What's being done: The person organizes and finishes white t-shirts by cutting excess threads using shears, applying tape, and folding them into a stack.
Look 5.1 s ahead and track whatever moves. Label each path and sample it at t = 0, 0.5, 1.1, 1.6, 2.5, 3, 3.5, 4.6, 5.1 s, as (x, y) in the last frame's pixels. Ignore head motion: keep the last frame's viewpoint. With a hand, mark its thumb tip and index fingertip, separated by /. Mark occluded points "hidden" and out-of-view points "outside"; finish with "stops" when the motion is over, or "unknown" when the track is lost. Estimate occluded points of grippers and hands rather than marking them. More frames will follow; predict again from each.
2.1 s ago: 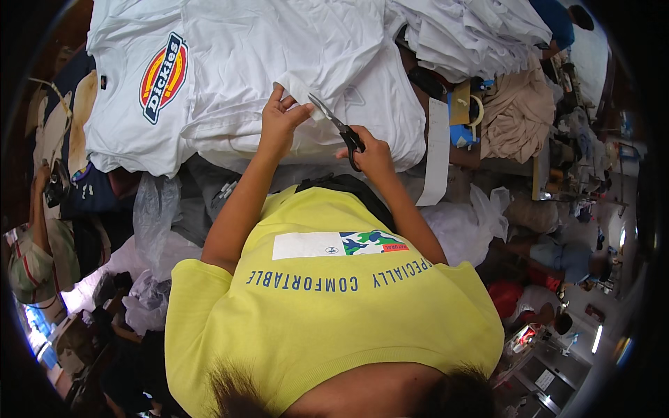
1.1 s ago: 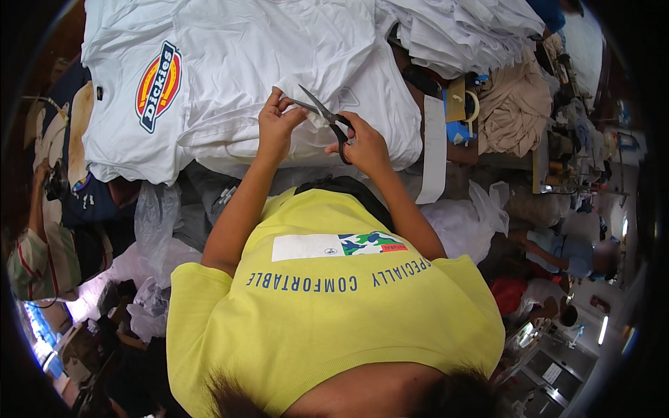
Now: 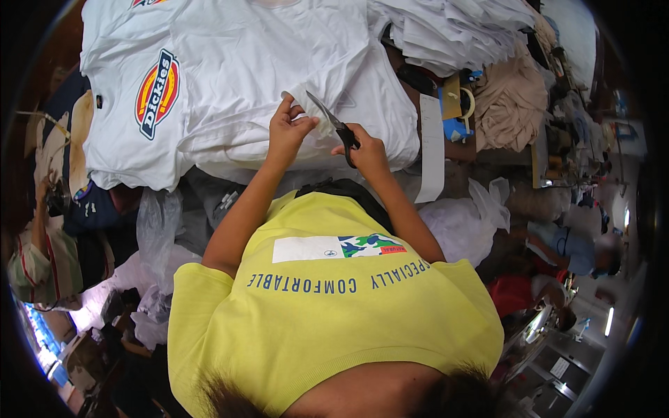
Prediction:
black and red handled shears: (337, 123) (430, 110) (435, 129) stops
white sleeveless Dickies t-shirt: (282, 63) (275, 59) (272, 63) (295, 86) (288, 97) (290, 90) (286, 83) (285, 69) (287, 63)
left hand: (314, 121)/(299, 93) (329, 123)/(308, 93) (359, 147)/(369, 122) (245, 182)/(235, 167) (209, 170)/(198, 164) (197, 173)/(191, 158) (157, 173)/(160, 157) (217, 129)/(209, 129) (261, 134)/(258, 127)
right hand: (331, 152)/(346, 127) (422, 133)/(435, 115) (368, 133)/(371, 118) (414, 142)/(418, 137) (417, 139)/(420, 137) (411, 142)/(419, 128) (423, 130)/(421, 118) (381, 108)/(390, 87) (393, 105)/(391, 92)

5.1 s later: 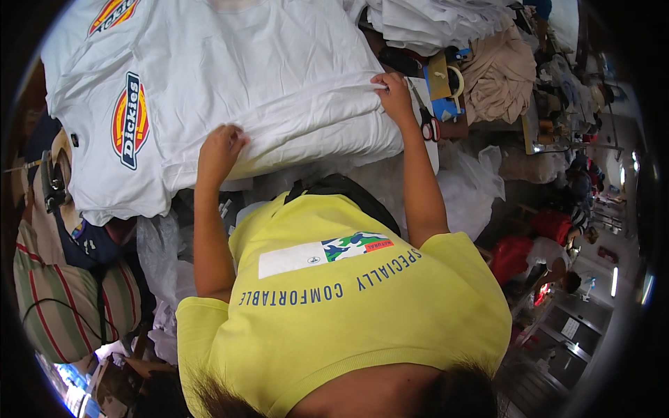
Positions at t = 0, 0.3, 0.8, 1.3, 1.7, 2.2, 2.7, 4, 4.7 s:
white sleeveless Dickies t-shirt: (261, 63) (262, 56) (266, 54) (263, 57) (259, 48) (268, 42) (304, 116) (272, 182) (262, 83)
left hand: (245, 143)/(241, 135) (285, 105)/(280, 94) (312, 110)/(304, 96) (320, 137)/(312, 131) (281, 121)/(277, 111) (306, 138)/(313, 128) (187, 39)/(191, 25) (30, 215)/(17, 182) (173, 99)/(165, 69)
right hand: (379, 90)/(375, 78) (379, 84)/(375, 77) (376, 85)/(375, 74) (384, 92)/(384, 85) (341, 135)/(328, 129) (290, 5)/outside (329, 76)/(317, 53) (493, 44)/(486, 24) (302, 153)/(302, 139)

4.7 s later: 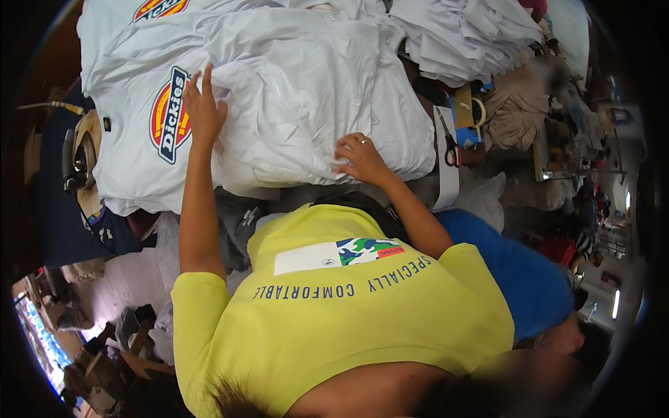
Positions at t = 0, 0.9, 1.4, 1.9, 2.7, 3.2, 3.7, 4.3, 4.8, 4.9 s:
white sleeveless Dickies t-shirt: (308, 99) (304, 90) (315, 27) (312, 109) (321, 92) (318, 117) (314, 118) (304, 121) (311, 133) (311, 138)
left hand: (218, 102)/(213, 71) (282, 130)/(272, 124) unknown
right hand: (339, 168)/(340, 155) (314, 31)/(299, 18) unknown

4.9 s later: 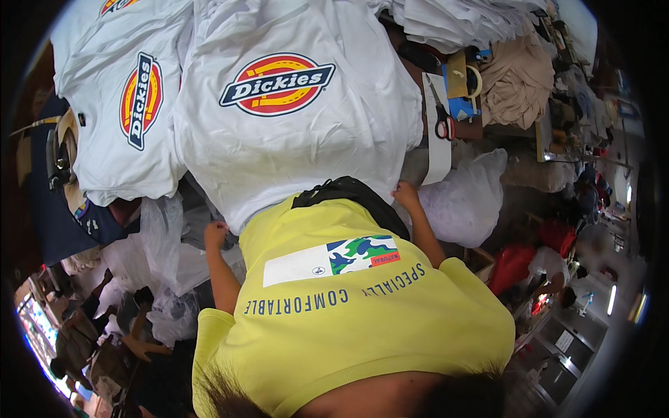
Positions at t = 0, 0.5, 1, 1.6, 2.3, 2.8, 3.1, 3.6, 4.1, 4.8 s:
white sleeveless Dickies t-shirt: (293, 110) (286, 97) (297, 119) (297, 137) (312, 185) (286, 123) (295, 110) (311, 104) (318, 99) (326, 99)
left hand: (224, 226)/(221, 225) (189, 110)/(175, 105) (219, 146)/(204, 128) (199, 114)/(193, 99) (138, 224)/(144, 182) (185, 66)/(180, 57) (244, 37)/(243, 33) (347, 41)/(348, 37) (341, 38)/(333, 29) (344, 46)/(331, 19)
right hand: (390, 190)/(395, 188) (367, 90)/(370, 78) (379, 125)/(384, 130) (420, 88)/(404, 81) (507, 158)/(490, 133) (384, 42)/(376, 41) (383, 48)/(380, 48) (373, 46)/(373, 44) (372, 40)/(366, 39) (374, 109)/(381, 105)

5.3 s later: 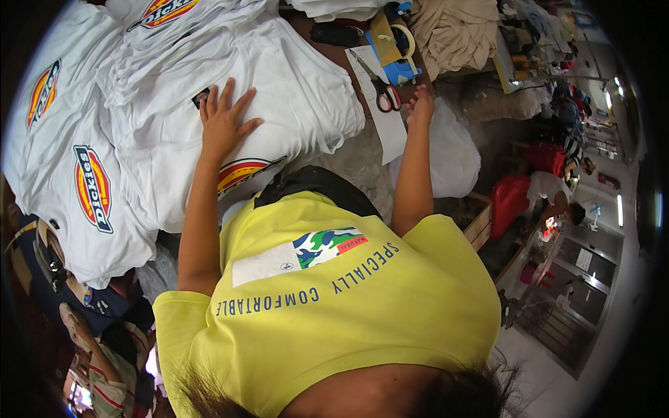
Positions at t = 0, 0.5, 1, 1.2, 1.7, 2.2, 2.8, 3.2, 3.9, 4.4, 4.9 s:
white sleeveless Dickies t-shirt: (246, 120) (245, 121) (234, 123) (235, 125) (228, 128) (223, 130) (227, 126) hidden hidden hidden (226, 128)
small piece of masking tape: hidden (414, 64) (417, 68) (417, 69) hidden hidden (285, 89) (274, 103) stops
left hand: (256, 117)/(252, 90) (258, 122)/(251, 88) (260, 124)/(252, 89) (261, 123)/(252, 88) (264, 120)/(255, 86) (271, 123)/(264, 82) (272, 122)/(265, 80) unknown
right hand: (422, 86)/(418, 87) (418, 57)/(411, 61) (421, 74)/(419, 74) (417, 74)/(415, 75) (424, 79)/(423, 81) (287, 106)/(291, 101) (284, 87)/(291, 83) (272, 103)/(277, 94) (274, 97)/(279, 92) (272, 90)/(271, 84) (281, 107)/(276, 106)

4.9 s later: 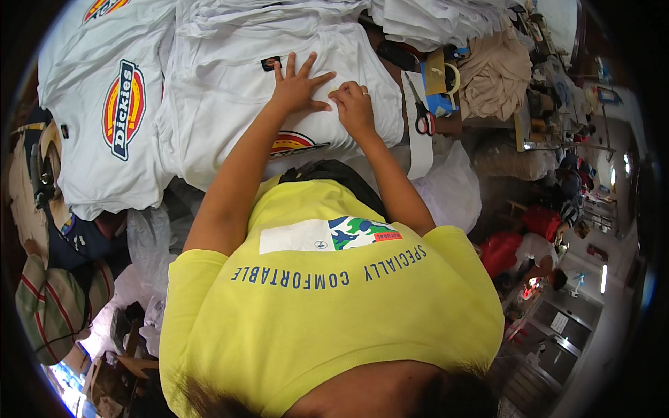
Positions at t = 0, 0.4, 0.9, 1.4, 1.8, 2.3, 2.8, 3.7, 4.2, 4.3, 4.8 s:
small piece of masking tape: (333, 94) (333, 94) (334, 98) (345, 112) (330, 90) (332, 95) (333, 97) (331, 97) (330, 93) (330, 92) (344, 97)
right hand: (336, 100)/(333, 97) (336, 101)/(332, 98) (333, 103)/(330, 98) (347, 110)/(346, 107) (331, 92)/(331, 87) (335, 100)/(332, 98) (334, 99)/(332, 97) (334, 94)/(334, 91) (330, 97)/(332, 87) (330, 95)/(332, 85) (345, 99)/(345, 94)

